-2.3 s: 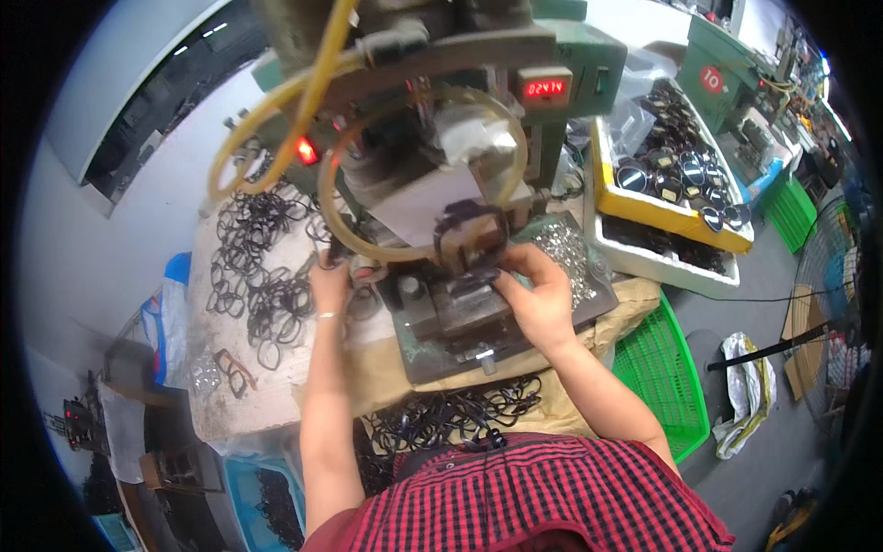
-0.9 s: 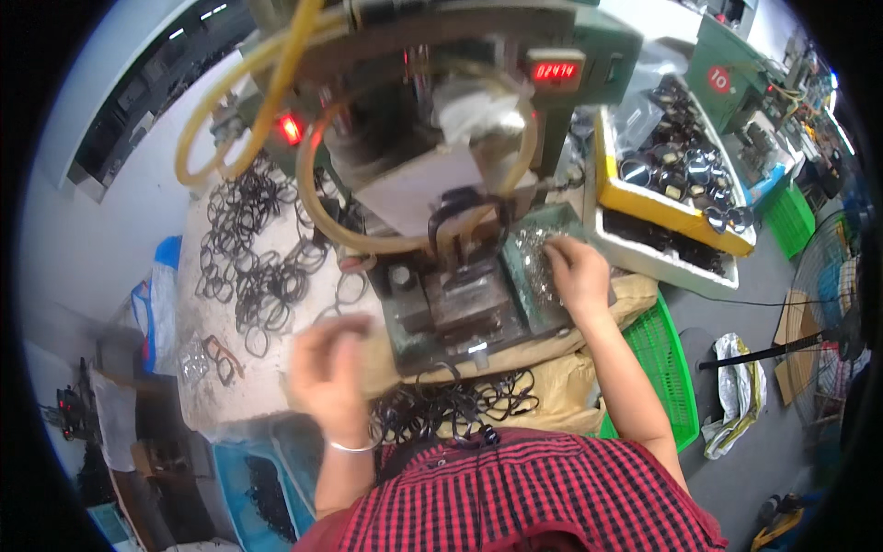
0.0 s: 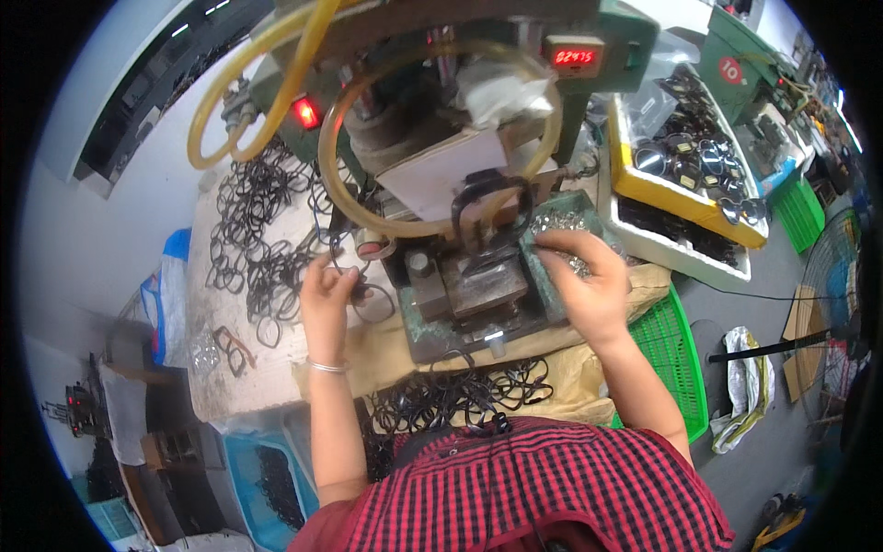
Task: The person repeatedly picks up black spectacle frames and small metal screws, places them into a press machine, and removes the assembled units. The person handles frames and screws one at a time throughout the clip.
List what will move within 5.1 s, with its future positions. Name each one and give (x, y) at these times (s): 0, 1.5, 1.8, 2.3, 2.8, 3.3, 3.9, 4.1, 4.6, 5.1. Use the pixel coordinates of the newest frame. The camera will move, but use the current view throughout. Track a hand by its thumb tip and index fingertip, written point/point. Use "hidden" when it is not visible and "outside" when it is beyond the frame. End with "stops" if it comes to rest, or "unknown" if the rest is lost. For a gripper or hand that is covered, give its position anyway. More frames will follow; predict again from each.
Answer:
black spectacle frame: (335, 254) (513, 212) (507, 214) (507, 214) (491, 215) hidden hidden hidden hidden hidden
black spectacle frame: hidden hidden hidden (316, 245) (316, 247) (280, 286) (490, 220) (479, 218) (495, 217) (495, 217)
left hand: (352, 273)/(344, 256) (484, 281)/(463, 249) (289, 298)/(284, 289) (313, 253)/(303, 255) (309, 245)/(314, 252) (239, 297)/(237, 288) (476, 258)/(460, 251) (467, 264)/(454, 252) (329, 314)/(327, 299) (280, 269)/(284, 276)
right hand: (548, 258)/(543, 242) (554, 240)/(550, 226) (583, 230)/(584, 225) (601, 255)/(604, 249) (511, 251)/(507, 216) (488, 264)/(495, 214) (571, 245)/(578, 239) (531, 224)/(536, 212) (602, 238)/(601, 234) (583, 265)/(583, 254)

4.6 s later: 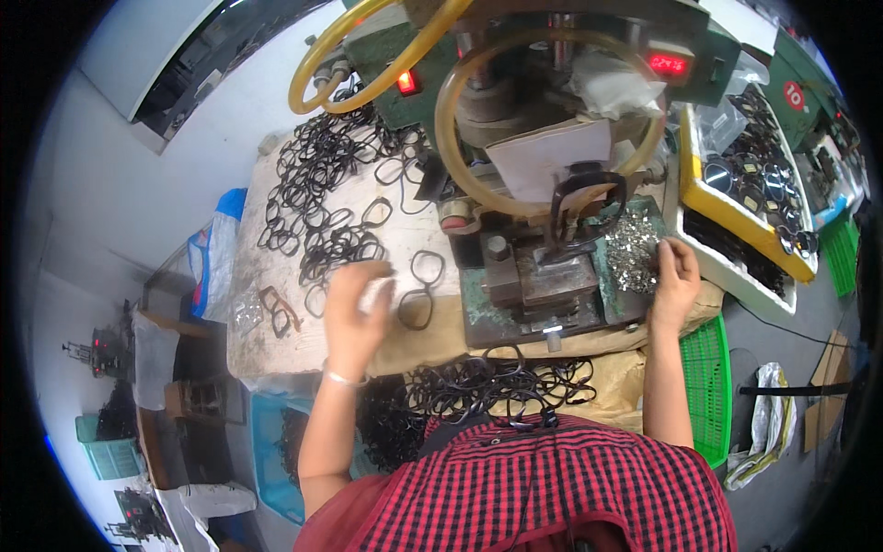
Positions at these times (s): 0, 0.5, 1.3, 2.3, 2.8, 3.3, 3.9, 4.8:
black spectacle frame: hidden (343, 231) (325, 252) (585, 208) (585, 208) (585, 208) (511, 367) hidden
black spectacle frame: hidden hidden hidden hidden hidden (388, 246) (327, 248) (607, 198)
left hand: (388, 287)/(389, 272) (337, 238)/(340, 246) (300, 266)/(292, 245) (528, 291)/(520, 273) (416, 218)/(405, 236) (377, 223)/(389, 229) (319, 264)/(310, 245) (565, 256)/(552, 232)
right hand: (664, 246)/(663, 241) (645, 270)/(646, 260) (561, 248)/(575, 194) (637, 231)/(639, 218) (626, 231)/(626, 220) (629, 266)/(629, 246) (561, 246)/(575, 203) (638, 242)/(640, 235)

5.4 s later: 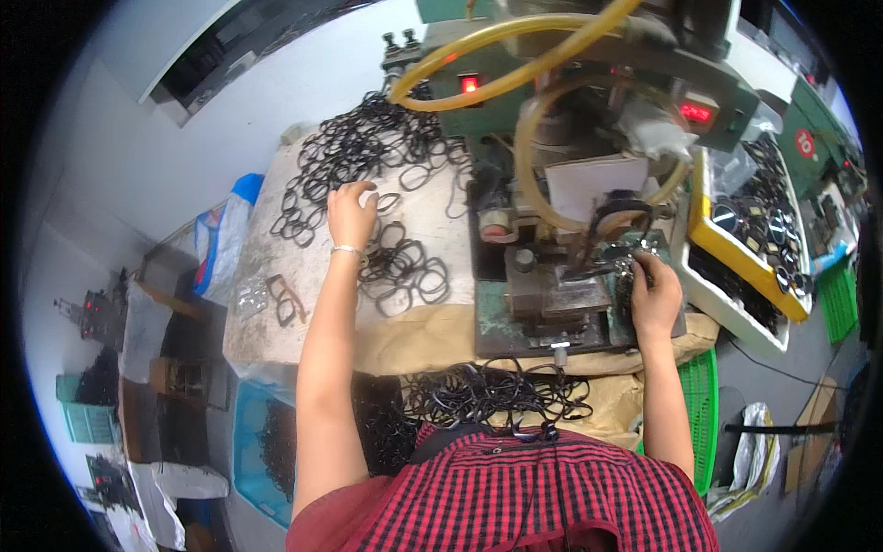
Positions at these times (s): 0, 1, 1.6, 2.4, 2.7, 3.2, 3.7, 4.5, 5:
black spectacle frame: (613, 235) (552, 312) hidden hidden hidden hidden hidden hidden hidden
black spectacle frame: (379, 207) (428, 236) (573, 247) (614, 237) (614, 237) (614, 237) (595, 246) hidden hidden
black spectacle frame: hidden hidden hidden hidden hidden (380, 230) (410, 225) (607, 236) (618, 237)
left hand: (373, 199)/(368, 190) (423, 243)/(419, 228) (555, 281)/(538, 267) (492, 321)/(484, 303) (377, 233)/(377, 226) (364, 235)/(359, 232) (400, 236)/(400, 231) (577, 271)/(572, 260) (386, 276)/(381, 273)
right hand: (640, 267)/(641, 256) (586, 264)/(592, 235) (639, 287)/(647, 278) (662, 287)/(662, 283) (644, 267)/(646, 260) (657, 311)/(656, 301) (595, 266)/(604, 237) (634, 286)/(641, 282) (670, 277)/(670, 269)

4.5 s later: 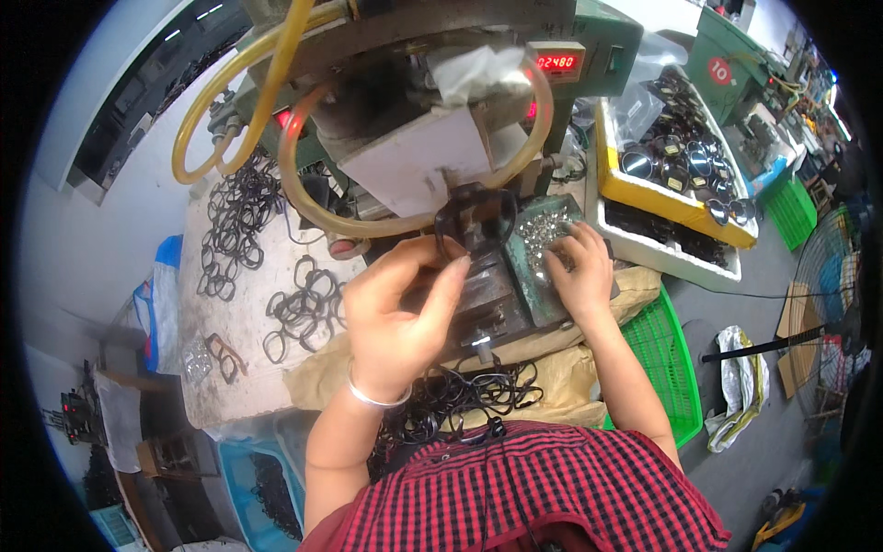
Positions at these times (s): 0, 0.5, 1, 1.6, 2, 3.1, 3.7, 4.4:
black spectacle frame: hidden hidden (274, 280) (317, 272) (262, 319) (483, 221) (483, 221) (443, 337)
black spectacle frame: hidden hidden hidden hidden hidden hidden (279, 306) (284, 275)
left hand: (456, 268)/(449, 258) (287, 316)/(281, 314) (263, 299)/(262, 287) (321, 282)/(318, 268) (254, 338)/(236, 319) (210, 309)/(200, 309) (269, 325)/(264, 330) (269, 297)/(254, 289)
right hand: (552, 257)/(560, 251) (589, 238)/(587, 231) (605, 269)/(605, 259) (495, 256)/(494, 225) (468, 266)/(481, 218) (571, 244)/(572, 236) (590, 273)/(588, 263) (475, 259)/(481, 224)

